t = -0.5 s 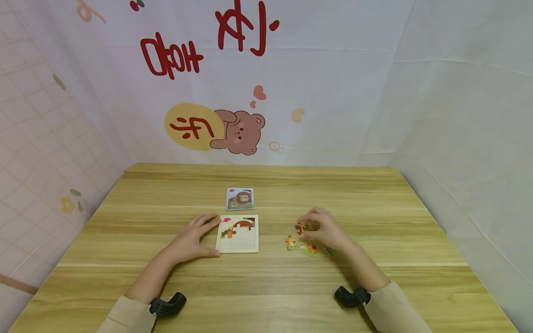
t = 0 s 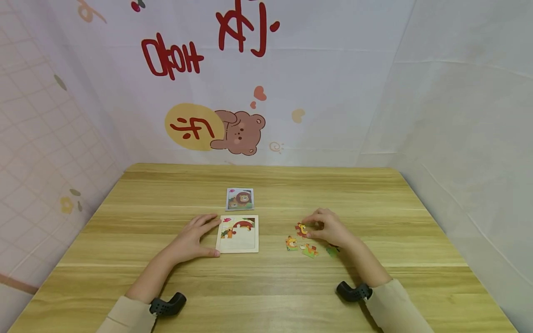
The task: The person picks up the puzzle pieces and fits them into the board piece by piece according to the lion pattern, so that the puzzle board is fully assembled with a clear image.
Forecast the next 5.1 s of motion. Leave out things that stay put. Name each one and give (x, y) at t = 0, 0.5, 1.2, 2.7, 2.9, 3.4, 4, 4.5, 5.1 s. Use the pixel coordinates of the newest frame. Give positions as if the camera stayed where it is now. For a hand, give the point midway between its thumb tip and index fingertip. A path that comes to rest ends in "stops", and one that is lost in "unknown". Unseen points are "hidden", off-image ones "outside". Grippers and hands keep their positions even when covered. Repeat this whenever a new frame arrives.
red and yellow lion mane puzzle piece: (301, 229) (302, 230) (297, 228) (247, 234) (243, 234) (240, 232) stops
right hand: (304, 232) (305, 233) (300, 231) (248, 238) (245, 237) (241, 235) (239, 235) stops

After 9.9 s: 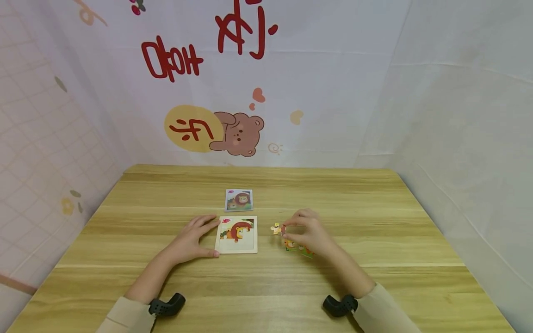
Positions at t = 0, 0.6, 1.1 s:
lion face puzzle piece with red edge: (278, 229) (259, 231) (249, 232)
right hand: (283, 235) (262, 234) (252, 236)

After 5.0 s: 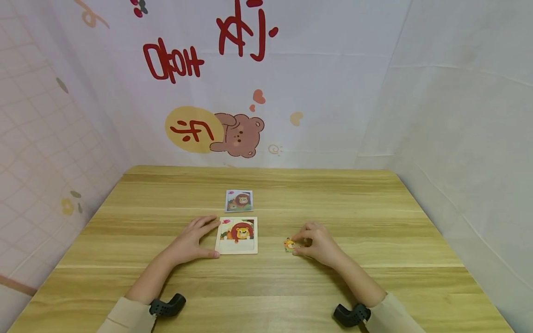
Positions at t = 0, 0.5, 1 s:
orange lion cub puzzle piece: (290, 245) (285, 244) (270, 243)
right hand: (292, 251) (287, 250) (274, 247)

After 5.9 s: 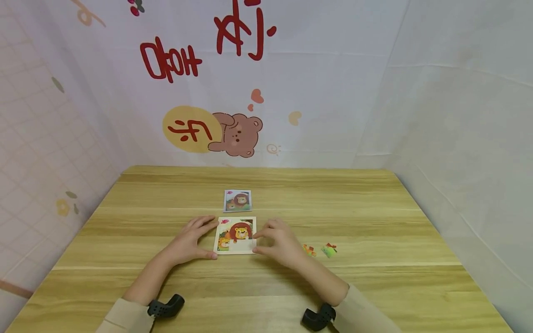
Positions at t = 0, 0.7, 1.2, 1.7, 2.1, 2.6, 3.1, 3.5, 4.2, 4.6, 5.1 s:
orange and green lion body puzzle piece: (310, 250) (310, 250) (310, 250) (307, 250) (306, 250) (301, 249) (287, 247) (268, 245) (244, 244) (236, 245) (235, 246)

